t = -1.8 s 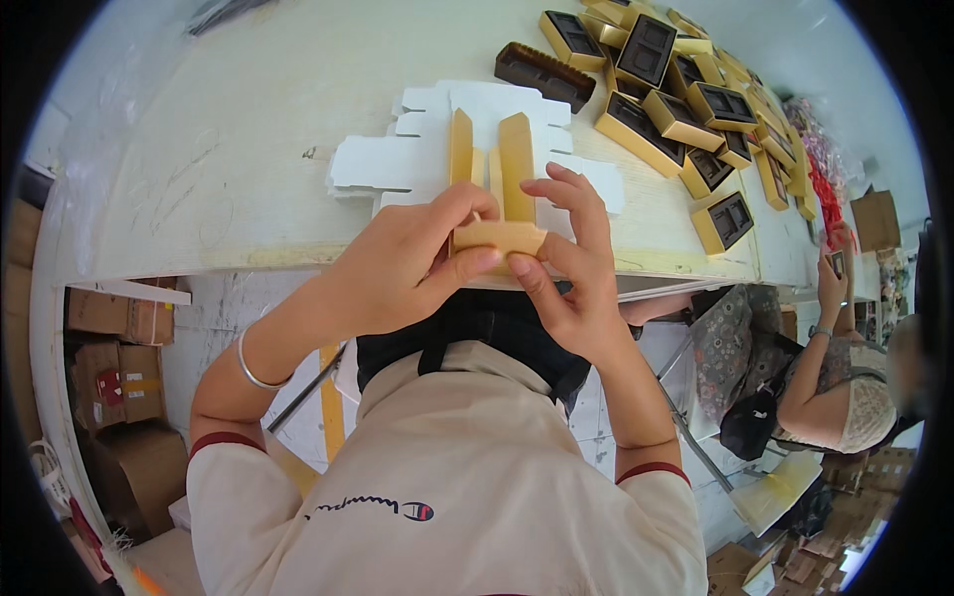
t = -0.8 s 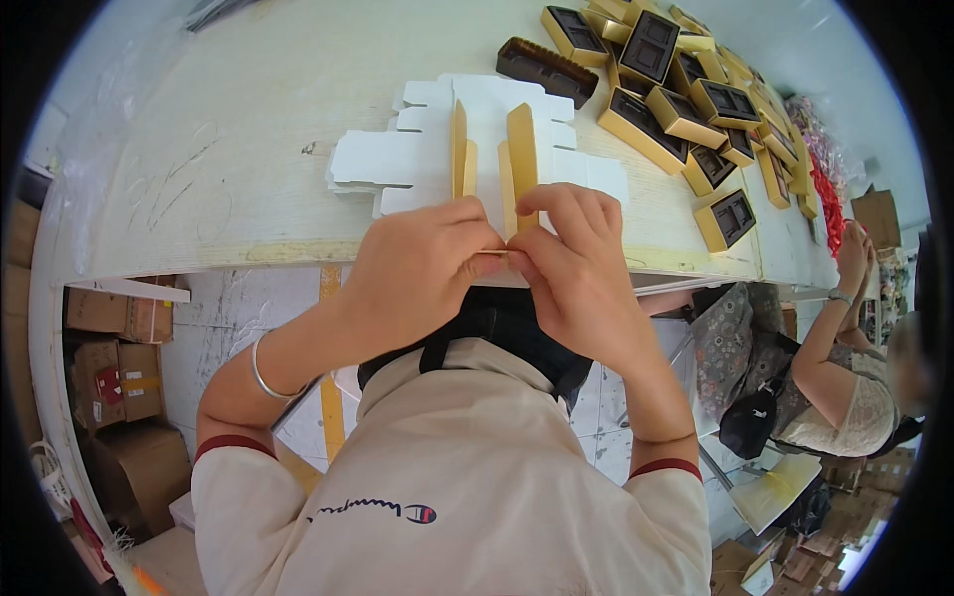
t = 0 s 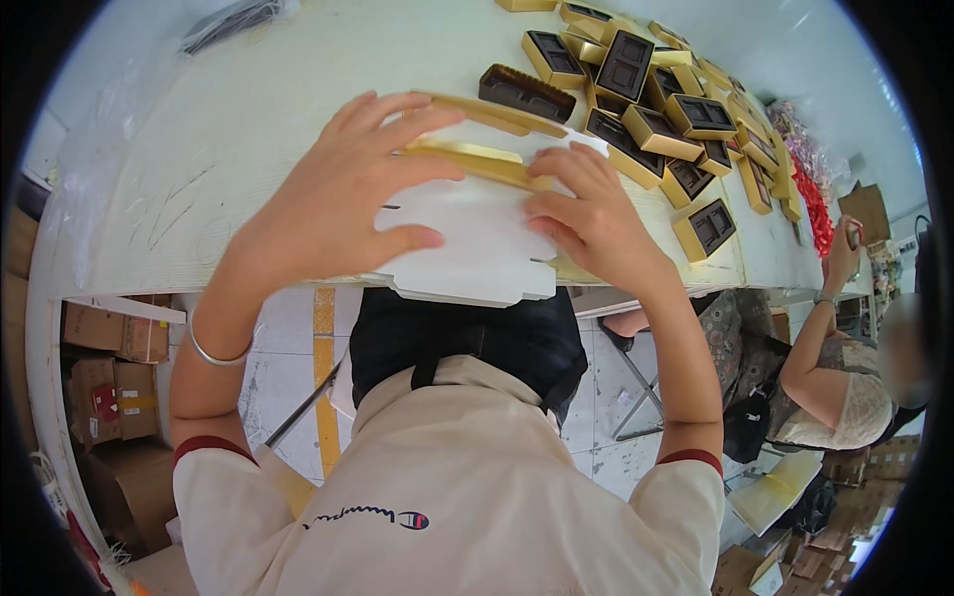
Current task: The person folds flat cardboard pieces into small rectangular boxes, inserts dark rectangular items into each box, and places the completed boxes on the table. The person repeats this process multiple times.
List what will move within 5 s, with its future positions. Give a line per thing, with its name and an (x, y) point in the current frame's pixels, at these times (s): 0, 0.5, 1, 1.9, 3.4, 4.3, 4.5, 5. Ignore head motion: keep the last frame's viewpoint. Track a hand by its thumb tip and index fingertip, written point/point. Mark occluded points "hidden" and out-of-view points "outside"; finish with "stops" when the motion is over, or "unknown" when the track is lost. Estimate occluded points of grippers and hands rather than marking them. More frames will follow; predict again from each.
gold cardboard box: (480, 146) (470, 132) (467, 218) (478, 194) (474, 188) (471, 195) (486, 207) (481, 200)
left hand: (423, 223)/(445, 182) (410, 118)/(408, 94) (428, 148)/(435, 144) (478, 277)/(468, 254) (471, 256)/(465, 238) (449, 274)/(432, 244) (437, 263)/(437, 220) (430, 248)/(436, 165)
right hand: (539, 227)/(536, 201) (513, 186)/(506, 167) (549, 273)/(536, 234) (487, 267)/(501, 254) (490, 262)/(488, 239) (522, 201)/(523, 185) (564, 113)/(567, 107) (561, 90)/(570, 90)

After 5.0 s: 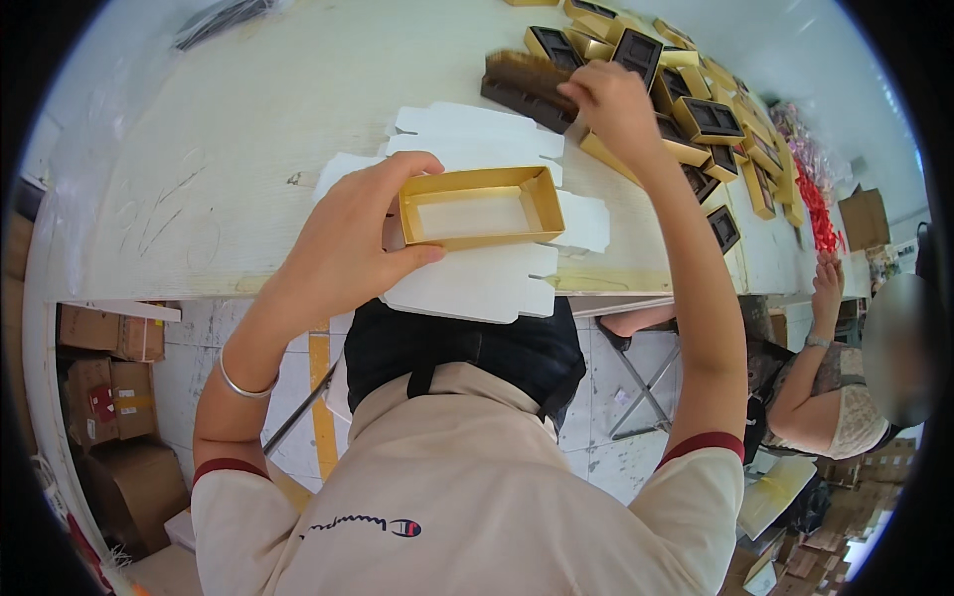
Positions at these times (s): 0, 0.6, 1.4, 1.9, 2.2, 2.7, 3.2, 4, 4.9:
gold cardboard box: (480, 207) (487, 226) (475, 248) (465, 245) (470, 234) (473, 237) (488, 228) (698, 57) hidden
dark plastic tray insert: (532, 80) (518, 213) (479, 234) (469, 232) (472, 220) (475, 227) (489, 218) (706, 47) hidden
left hand: (426, 257)/(433, 170) (431, 260)/(460, 152) (419, 258)/(472, 174) (403, 254)/(467, 173) (411, 263)/(465, 171) (430, 268)/(490, 203) (417, 261)/(467, 185) (385, 282)/(388, 192) (417, 230)/(413, 218)
right hand: (565, 89)/(574, 89) (587, 170)/(581, 193) (558, 278)/(534, 220) (540, 275)/(521, 230) (533, 263)/(522, 217) (521, 289)/(522, 224) (502, 299)/(517, 212) (726, 103)/(740, 80) (516, 239)/(527, 233)

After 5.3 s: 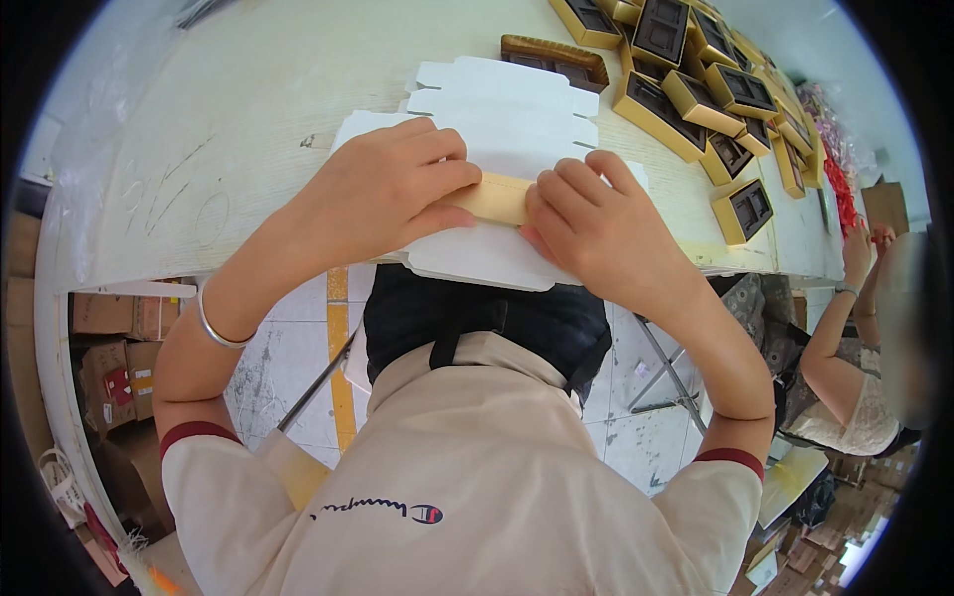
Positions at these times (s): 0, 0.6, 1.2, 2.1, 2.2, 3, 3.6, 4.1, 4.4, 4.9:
gold cardboard box: (499, 161) (501, 140) (486, 72) (510, 162) (508, 159) (508, 146) (500, 175) (491, 173) (490, 168) (482, 155)
left hand: (456, 215)/(463, 185) (463, 158)/(480, 149) (531, 185)/(504, 116) (487, 253)/(498, 206) (480, 241)/(488, 207) (456, 109)/(441, 96) (453, 224)/(493, 194) (424, 244)/(444, 230) (463, 243)/(458, 221) (484, 234)/(486, 218)
right hand: (545, 229)/(552, 215) (552, 166)/(546, 164) (535, 212)/(541, 171) (532, 195)/(533, 171) (546, 202)/(549, 175) (564, 179)/(560, 171) (563, 235)/(546, 223) (551, 248)/(525, 222) (504, 249)/(518, 228) (515, 242)/(511, 199)

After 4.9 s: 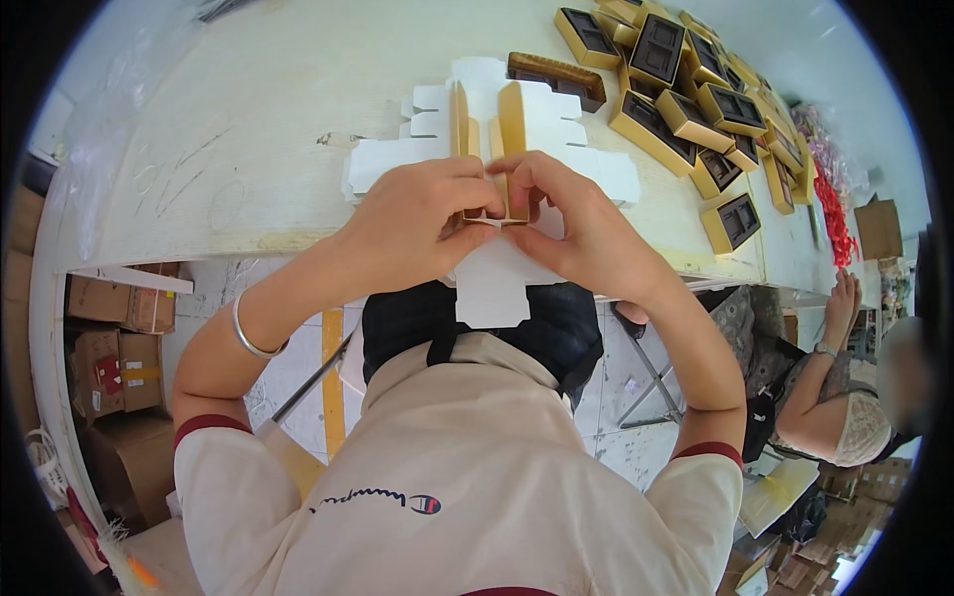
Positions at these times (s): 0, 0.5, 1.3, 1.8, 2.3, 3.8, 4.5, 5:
gold cardboard box: (486, 161) (479, 185) (482, 179) (508, 200) (507, 219) (481, 199) (484, 194) (495, 195)
left hand: (485, 234)/(488, 220) (486, 268)/(484, 254) (476, 260)/(469, 247) (449, 263)/(449, 244) (437, 223)/(437, 211) (482, 277)/(482, 271) (498, 273)/(481, 252) (486, 275)/(475, 265)
right hand: (513, 242)/(511, 202) (521, 310)/(509, 261) (510, 268)/(506, 243) (560, 224)/(551, 193) (602, 248)/(572, 213) (553, 344)/(531, 295) (509, 278)/(506, 248) (508, 137)/(505, 109)

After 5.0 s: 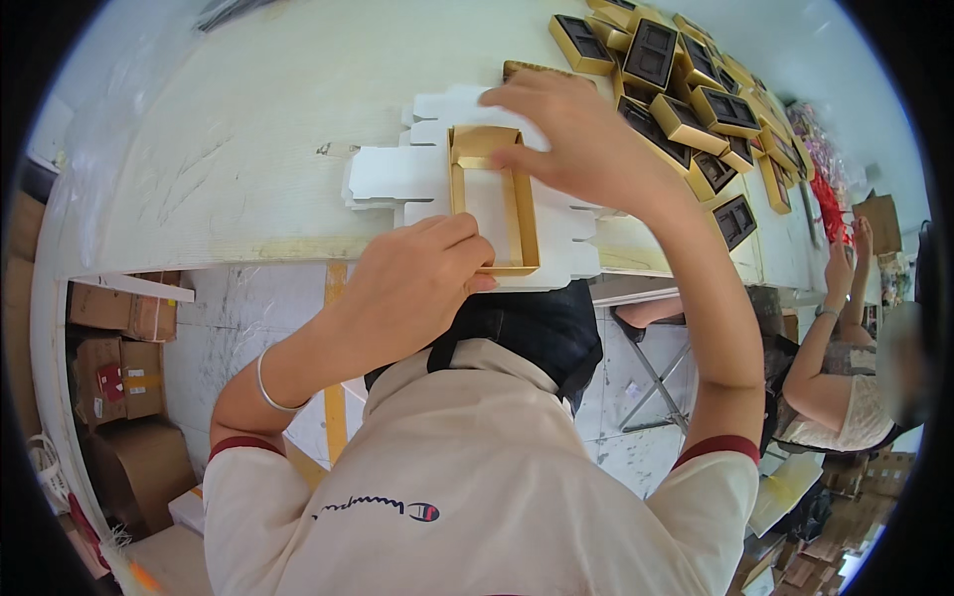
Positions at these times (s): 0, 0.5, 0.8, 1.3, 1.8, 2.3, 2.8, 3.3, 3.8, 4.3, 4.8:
gold cardboard box: (492, 201) (497, 206) (500, 203) (488, 196) (490, 202) (519, 210) (511, 225) (495, 213) (632, 109) (676, 32) (688, 48)
dark plastic tray insert: (540, 74) (540, 74) (540, 74) (549, 87) (559, 54) (556, 201) (521, 208) (508, 201) (638, 93) (678, 25) (692, 41)
left hand: (484, 280)/(473, 270) (482, 283)/(473, 272) (500, 304)/(472, 269) (445, 251)/(460, 159) (446, 252)/(449, 147) (464, 243)/(512, 142) (481, 253)/(526, 160) (479, 250)/(516, 156) (164, 522)/(381, 420) unknown
right hand: (503, 145)/(500, 117) (509, 159)/(496, 143) (509, 158)/(507, 158) (586, 110)/(586, 98) (607, 63)/(594, 60) (574, 169)/(603, 180) (572, 246)/(565, 195) (523, 328)/(534, 202) (664, 151)/(664, 98) (663, 37)/(675, 15) (452, 248)/(442, 180)

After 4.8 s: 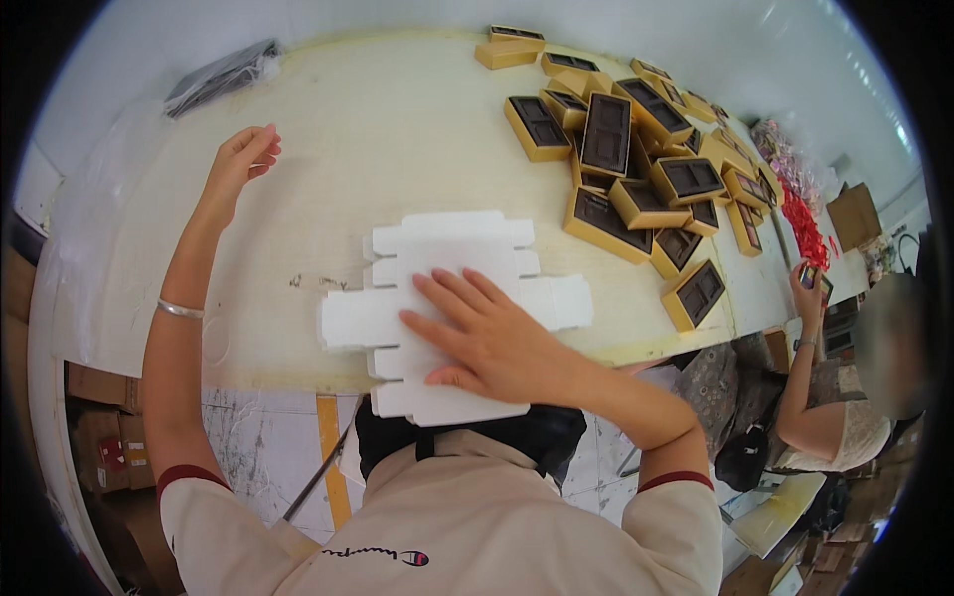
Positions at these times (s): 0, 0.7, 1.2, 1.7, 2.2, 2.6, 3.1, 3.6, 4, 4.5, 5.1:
stack of flat white box blanks: (452, 313) (491, 355) (464, 317) (497, 312) (461, 314) (447, 318) (461, 325) (485, 307) stops
clear plastic bag of dark trays: (222, 77) (219, 82) (279, 127) (299, 194) (313, 183) (309, 178) (316, 182) (298, 109) (353, 60) (335, 149) (422, 85)
left hand: (272, 127)/(277, 147) (270, 99)/(263, 93) (260, 222)/(257, 226) (273, 307)/(272, 292) (298, 295)/(293, 293) (338, 277)/(306, 244) (239, 133)/(227, 138) (158, 134)/(168, 141) (188, 96)/(208, 103) (258, 177)/(244, 173) (573, 171)/(579, 106)
right hand: (430, 378)/(413, 315) (504, 356)/(504, 320) (600, 289)/(589, 214) (646, 323)/(649, 223) (553, 306)/(537, 204) (403, 193)/(394, 253) (380, 156)/(396, 161) outside outside (417, 27)/(417, 59) (662, 124)/(557, 190)

